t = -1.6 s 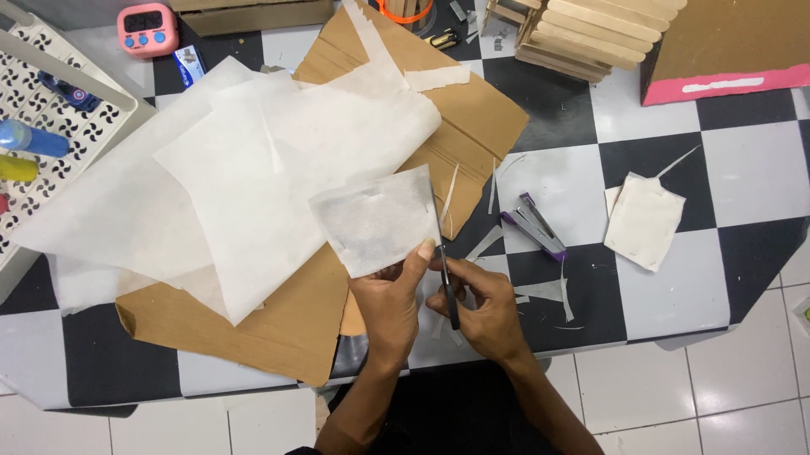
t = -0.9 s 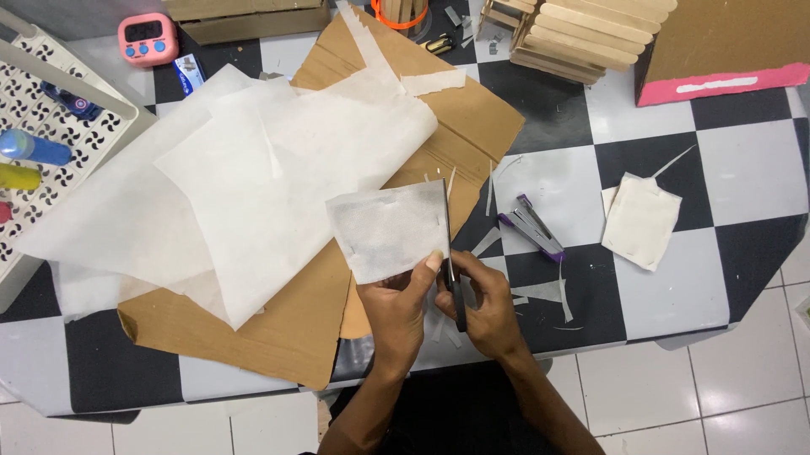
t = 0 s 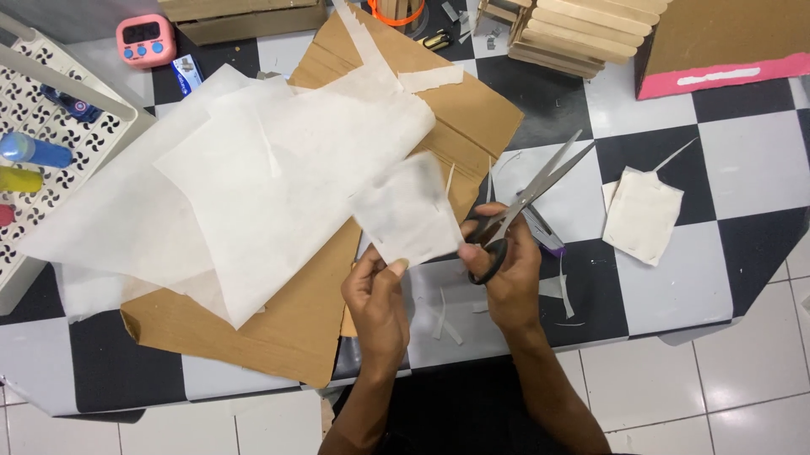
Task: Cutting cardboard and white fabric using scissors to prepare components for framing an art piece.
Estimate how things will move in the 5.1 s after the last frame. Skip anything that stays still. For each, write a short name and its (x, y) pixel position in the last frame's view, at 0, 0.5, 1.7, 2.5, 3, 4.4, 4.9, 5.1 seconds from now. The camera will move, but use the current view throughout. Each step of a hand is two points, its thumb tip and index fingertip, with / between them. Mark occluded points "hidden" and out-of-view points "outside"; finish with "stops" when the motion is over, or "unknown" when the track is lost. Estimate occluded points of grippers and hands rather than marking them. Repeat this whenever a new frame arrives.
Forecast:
small stapled white fabric pouch: (408, 212) (405, 204) (380, 197) (403, 204) (412, 207) (404, 210) (390, 206) (398, 215)
black-handled scissors: (516, 209) (493, 211) (439, 263) (451, 249) (458, 247) (484, 224) (459, 225) (463, 232)
left hand: (402, 260)/(401, 240) (439, 245)/(437, 236) (422, 232)/(417, 236) (440, 246)/(439, 250) (445, 253)/(440, 247) (410, 262)/(404, 260) (383, 263)/(377, 245) (371, 254)/(376, 246)
right hand: (457, 248)/(473, 213) (440, 245)/(458, 212) (418, 297)/(420, 261) (427, 287)/(431, 261) (429, 281)/(435, 261) (449, 256)/(467, 236) (460, 261)/(483, 208) (458, 255)/(470, 228)

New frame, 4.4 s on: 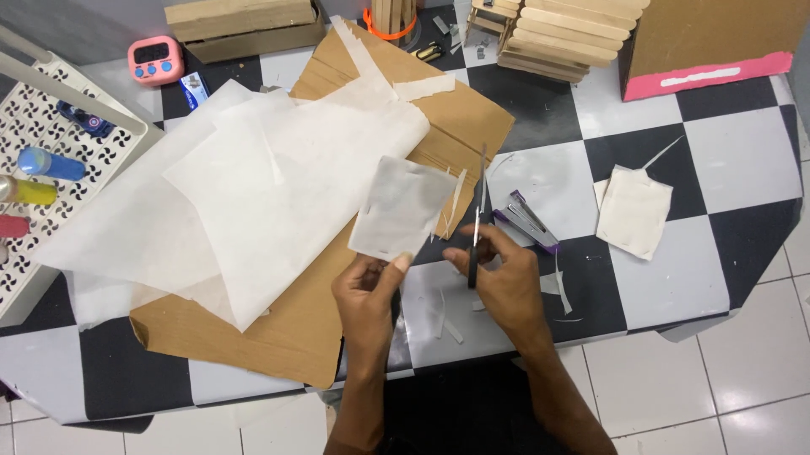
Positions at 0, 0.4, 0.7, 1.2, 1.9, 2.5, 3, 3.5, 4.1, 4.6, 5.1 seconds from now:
small stapled white fabric pouch: (400, 210) (387, 207) (394, 214) (409, 211) (384, 206) (401, 205) (412, 206) (421, 208) (395, 204) (426, 210) (408, 193)
black-handled scissors: (477, 221) (454, 224) (457, 231) (447, 264) stops
purple stapler: (529, 222) (529, 222) (529, 222) (529, 222) (511, 218) (475, 262) (473, 261) (478, 265) (488, 258) (493, 244) (467, 254)
left hand: (407, 260)/(402, 258) (381, 262)/(376, 245) (369, 252)/(373, 245) (379, 245)/(383, 238) (417, 242)/(414, 238) (431, 235)/(429, 244) (437, 235)/(432, 244) (439, 240)/(438, 245) (414, 237)/(413, 229) (413, 237)/(413, 224) (420, 232)/(424, 239)
right hand: (445, 253)/(463, 234) (457, 259)/(477, 207) (454, 253)/(466, 227) (455, 240)/(444, 235) (496, 227)/(515, 196) (470, 247)/(451, 224) (470, 243)/(447, 224) (465, 245)/(449, 234) (488, 241)/(469, 222) (461, 233)/(477, 209) (468, 254)/(459, 208)

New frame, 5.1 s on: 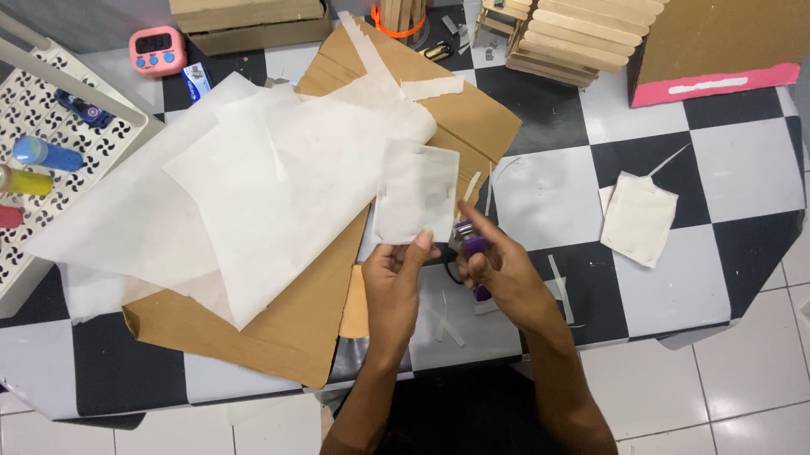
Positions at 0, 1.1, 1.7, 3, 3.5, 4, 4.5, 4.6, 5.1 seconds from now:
small stapled white fabric pouch: (416, 193) (445, 201) (440, 216) (429, 218) (435, 218) (417, 220) (428, 208) (423, 210) (419, 211)
purple stapler: (473, 257) (479, 272) (510, 240) (476, 273) (473, 266) (508, 239) (492, 249) (487, 252) (470, 269)
left hand: (428, 234)/(430, 241) (442, 242)/(447, 258) (424, 238)/(431, 234) (458, 245)/(451, 252) (452, 239)/(453, 256) (427, 240)/(421, 240) (423, 228)/(425, 228) (439, 234)/(435, 232) (426, 239)/(426, 253)
right hand: (476, 257)/(465, 209) (460, 239)/(460, 264) (483, 227)/(495, 205) (468, 243)/(449, 244) (462, 237)/(450, 250) (484, 222)/(493, 196) (460, 241)/(471, 216) (456, 241)/(467, 218) (479, 242)/(447, 226)

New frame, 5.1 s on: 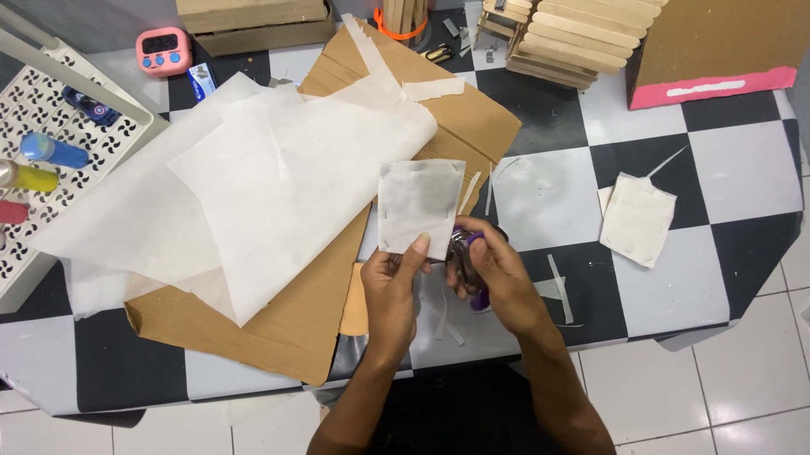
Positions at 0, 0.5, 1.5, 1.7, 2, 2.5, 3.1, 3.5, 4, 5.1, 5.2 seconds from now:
small stapled white fabric pouch: (419, 209) (424, 206) (433, 204) (418, 200) (400, 201) (443, 206) (640, 209) (645, 221) (636, 225) stops
purple stapler: (470, 267) (466, 276) (467, 264) (465, 243) (473, 232) (483, 244) stops
left hand: (426, 237)/(426, 251) (449, 234)/(449, 253) (428, 234)/(438, 256) (414, 230)/(425, 246) (412, 232)/(406, 229) (440, 238)/(417, 206) (611, 222)/(599, 186) (622, 246)/(614, 212) (585, 210)/(568, 212) (325, 220)/(313, 207) (362, 243)/(327, 205)
right hand: (479, 240)/(447, 225) (459, 248)/(434, 239) (452, 241)/(442, 248) (460, 240)/(454, 221) (458, 228)/(479, 203) (500, 226)/(491, 209) (644, 243)/(668, 229) (654, 253)/(663, 245) (608, 230)/(607, 239) (423, 320)/(403, 335) (442, 227)/(432, 228)

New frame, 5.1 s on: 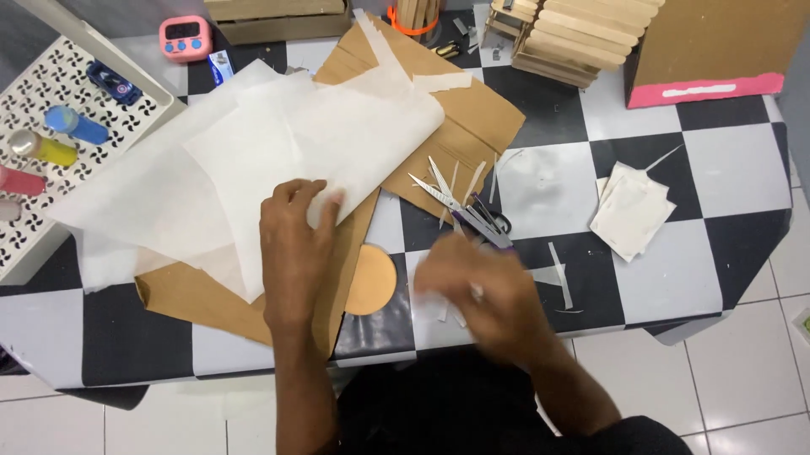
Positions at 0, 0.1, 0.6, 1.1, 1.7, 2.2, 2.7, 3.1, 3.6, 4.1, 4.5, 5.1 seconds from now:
black-handled scissors: (453, 209) (453, 209) (453, 209) (453, 209) (453, 209) (453, 209) (453, 209) (458, 200) (470, 208) (484, 201) (489, 207) (583, 156)
purple stapler: (485, 224) (485, 224) (485, 224) (485, 224) (478, 222) (473, 221) (515, 181) (523, 192) stops
printed cardboard sheet with tape: (451, 120) (451, 120) (418, 109) (410, 73) (321, 129) (280, 116) (265, 117) (281, 108) (297, 109) (303, 118) (297, 146) (407, 163)
large white fabric sheet: (256, 177) (252, 176) (207, 180) (199, 170) (181, 208) stops
left hand: (337, 195)/(324, 184) (371, 219)/(338, 183) (270, 209)/(270, 201) (240, 218)/(206, 188) (373, 183)/(364, 160) (340, 191)/(339, 170) (322, 203)/(312, 176) (297, 189)/(301, 167) (319, 193)/(317, 163) (327, 193)/(320, 167) (359, 184)/(328, 168) (356, 195)/(342, 177)
right hand: (433, 282)/(413, 298) (449, 205)/(439, 206) (498, 125)/(524, 80) (524, 80)/(530, 73) (416, 202)/(410, 209) (467, 226)/(472, 193) (511, 191)/(513, 171) (461, 244)/(470, 218) (464, 242)/(482, 215) (492, 225)/(479, 207) (472, 259)/(454, 222) (521, 195)/(553, 166)

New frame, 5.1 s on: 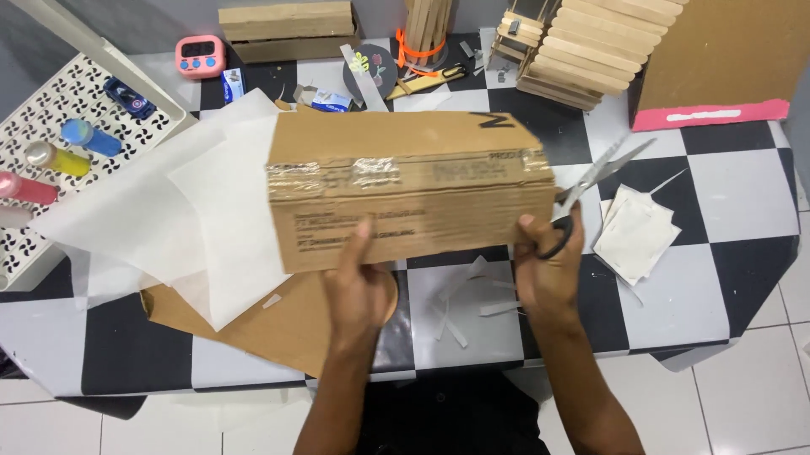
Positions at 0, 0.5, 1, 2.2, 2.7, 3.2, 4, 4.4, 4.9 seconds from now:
black-handled scissors: (582, 187) (618, 176) (604, 174) (453, 322) (443, 289) (441, 285) (439, 266) (439, 272) (435, 273)
printed cardboard sheet with tape: (411, 183) (443, 192) (437, 201) (352, 130) (377, 127) (380, 131) (386, 120) (378, 133) (362, 145)
left hand: (361, 215)/(347, 196) (296, 230)/(319, 198) (309, 237)/(301, 208) (363, 246)/(329, 192) (405, 247)/(367, 202) (409, 243)/(369, 207) (412, 228)/(375, 192) (414, 246)/(377, 208) (395, 230)/(372, 206)
right hand: (524, 219)/(556, 190) (559, 207)/(594, 174) (565, 190)/(569, 175) (445, 370)/(439, 335) (427, 330)/(427, 304) (425, 327)/(423, 293) (425, 311)/(426, 290) (426, 317)/(427, 294) (426, 322)/(431, 303)

